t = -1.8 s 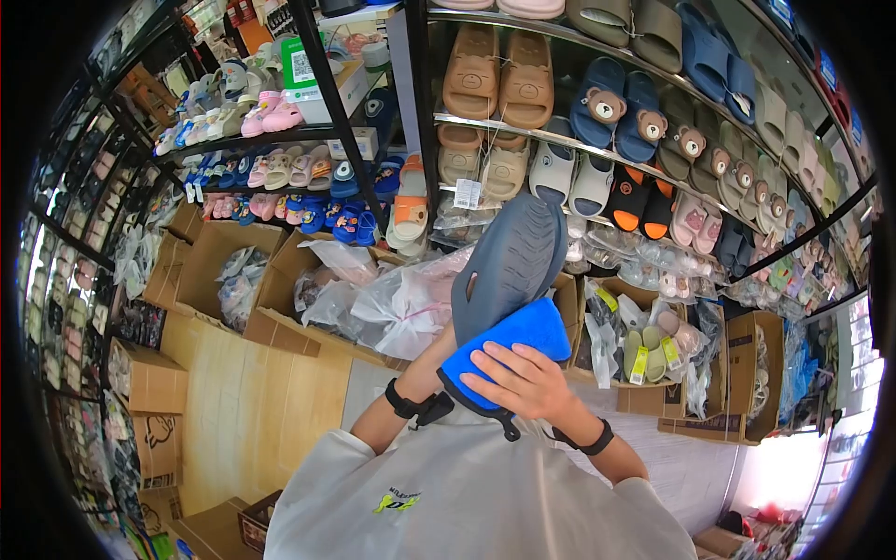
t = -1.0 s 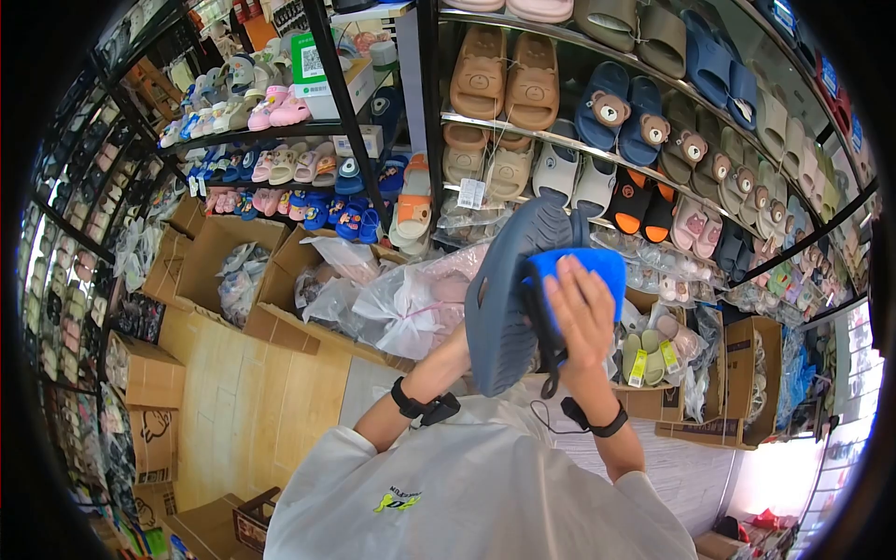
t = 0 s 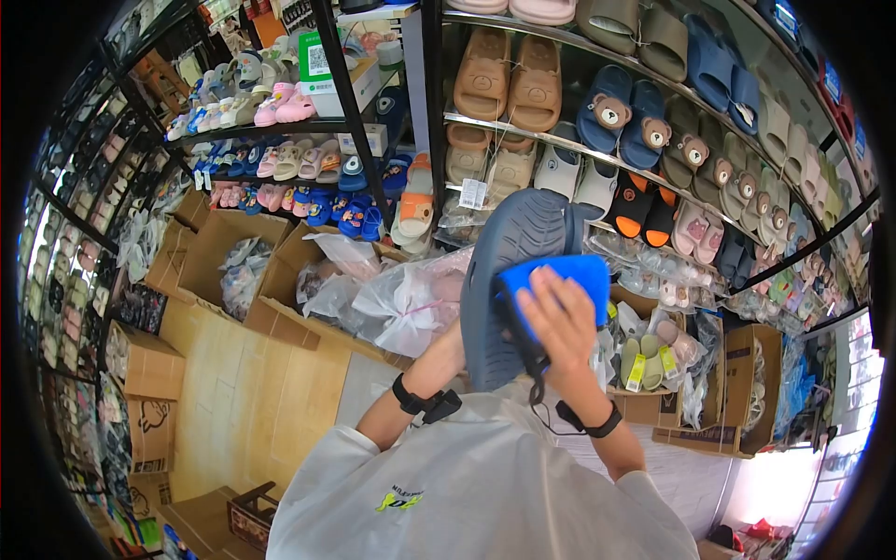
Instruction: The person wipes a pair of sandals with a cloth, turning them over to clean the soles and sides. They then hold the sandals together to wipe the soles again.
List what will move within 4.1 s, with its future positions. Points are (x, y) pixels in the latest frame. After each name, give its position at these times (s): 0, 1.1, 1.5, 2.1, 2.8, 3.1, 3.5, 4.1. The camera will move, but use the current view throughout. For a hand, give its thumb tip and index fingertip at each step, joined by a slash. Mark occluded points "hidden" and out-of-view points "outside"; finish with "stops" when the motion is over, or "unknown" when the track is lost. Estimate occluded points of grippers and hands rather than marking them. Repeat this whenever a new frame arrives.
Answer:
pair of dark blue slide sandals: (515, 280) (521, 280) (541, 291) (605, 277) (606, 299) (602, 298) (585, 268) (564, 277)
blue and black cleaning cloth: (554, 305) (526, 340) (615, 286) (644, 312) (679, 255) (682, 261) (637, 320) (636, 291)
left hand: (504, 294)/(524, 293) (500, 290)/(525, 293) (530, 280)/(551, 283) (588, 282)/(609, 283) (597, 297)/(609, 293) (610, 300)/(610, 282) (596, 288)/(598, 272) (558, 290)/(563, 270)
right hand: (533, 322)/(522, 291) (511, 362)/(490, 352) (603, 301)/(597, 281) (616, 334)/(628, 317) (671, 258)/(674, 231) (662, 294)/(671, 252) (631, 345)/(626, 348) (635, 313)/(632, 292)

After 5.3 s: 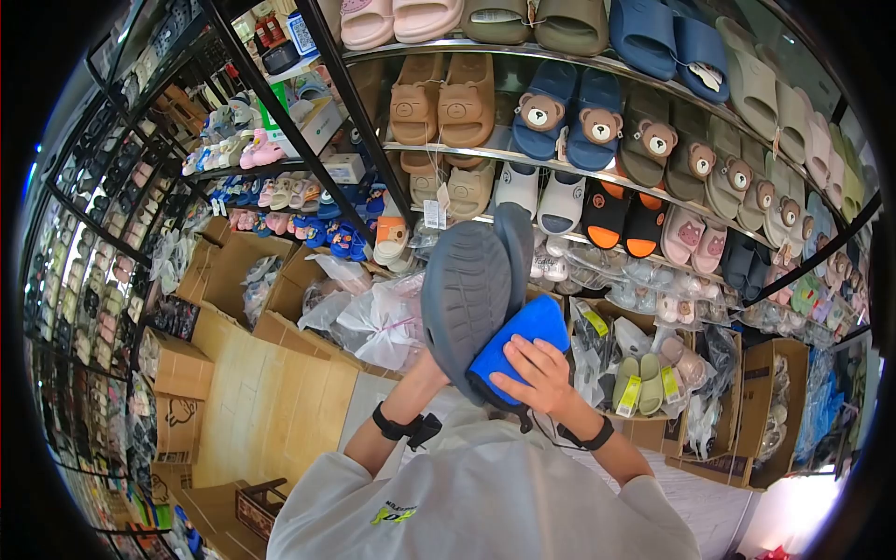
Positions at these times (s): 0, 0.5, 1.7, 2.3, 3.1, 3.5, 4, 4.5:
pair of dark blue slide sandals: (479, 300) (502, 328) (511, 323) (514, 306) (516, 304) (509, 324) (503, 305) (507, 321)
blue and black cleaning cloth: (521, 351) (570, 305) (585, 301) (550, 355) (553, 342) (585, 302) (515, 376) (574, 312)
left hand: (459, 314)/(477, 295) (499, 329)/(511, 301) (500, 318)/(517, 305) (495, 313)/(508, 301) (501, 313)/(517, 304) (510, 322)/(519, 304) (480, 318)/(492, 301) (500, 329)/(510, 309)
right hand: (505, 377)/(489, 372) (550, 318)/(556, 292) (570, 308)/(578, 280) (531, 380)/(519, 379) (537, 368)/(523, 361) (571, 317)/(569, 288) (504, 400)/(483, 406) (555, 335)/(543, 321)

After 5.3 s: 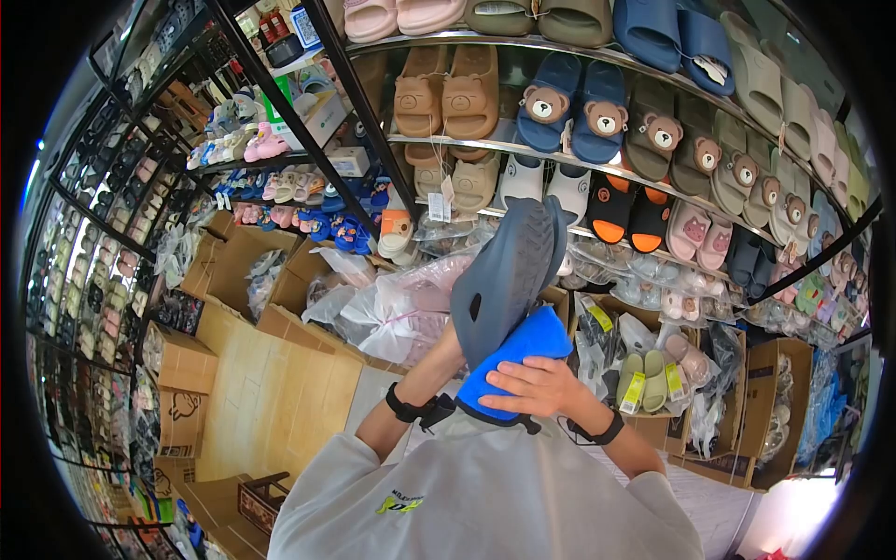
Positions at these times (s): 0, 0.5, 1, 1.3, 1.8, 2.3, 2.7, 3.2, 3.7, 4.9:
pair of dark blue slide sandals: (510, 287) (518, 310) (516, 287) (502, 274) (518, 297) (518, 298) (518, 299) (540, 315) (483, 283) (519, 315)
blue and black cleaning cloth: (515, 364) (596, 277) (550, 327) (530, 342) (583, 295) (525, 357) (589, 289) (625, 256) (569, 299) (609, 274)
left hand: (491, 294)/(503, 280) (525, 309)/(535, 287) (495, 300)/(512, 290) (476, 283)/(498, 271) (501, 300)/(524, 285) unknown
right hand: (508, 389)/(481, 396) (588, 286)/(590, 259) (527, 356)/(515, 345) (521, 371)/(499, 369) (569, 308)/(574, 286) (508, 384)/(490, 390) (572, 308)/(570, 290) (616, 256)/(627, 218) (556, 322)/(553, 295) (588, 278)/(604, 241)

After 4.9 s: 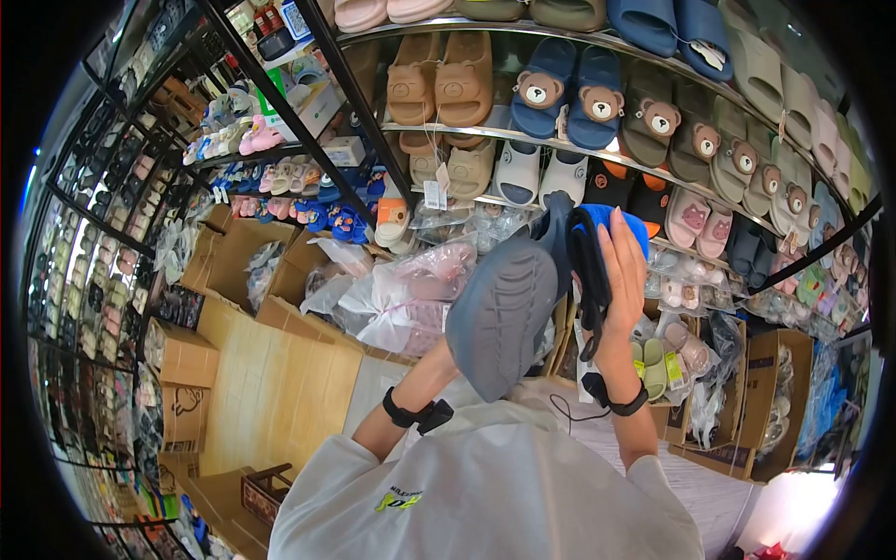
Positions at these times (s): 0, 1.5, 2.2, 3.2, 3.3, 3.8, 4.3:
pair of dark blue slide sandals: (512, 302) (452, 265) (431, 246) (396, 262) (374, 260) (377, 271) (409, 294)
blue and black cleaning cloth: (602, 260) (512, 259) (457, 329) (415, 280) (414, 302) (431, 303) (450, 237)
left hand: (491, 295)/(523, 286) (438, 272)/(466, 266) (410, 269)/(430, 248) (371, 275)/(392, 261) (360, 275)/(370, 259) (383, 300)/(383, 273) (391, 302)/(413, 291)
right hand: (582, 265)/(597, 226) (501, 260)/(516, 226) (446, 350)/(421, 342) (416, 311)/(383, 281) (413, 334)/(382, 313) (432, 326)/(409, 303) (438, 246)/(446, 199)

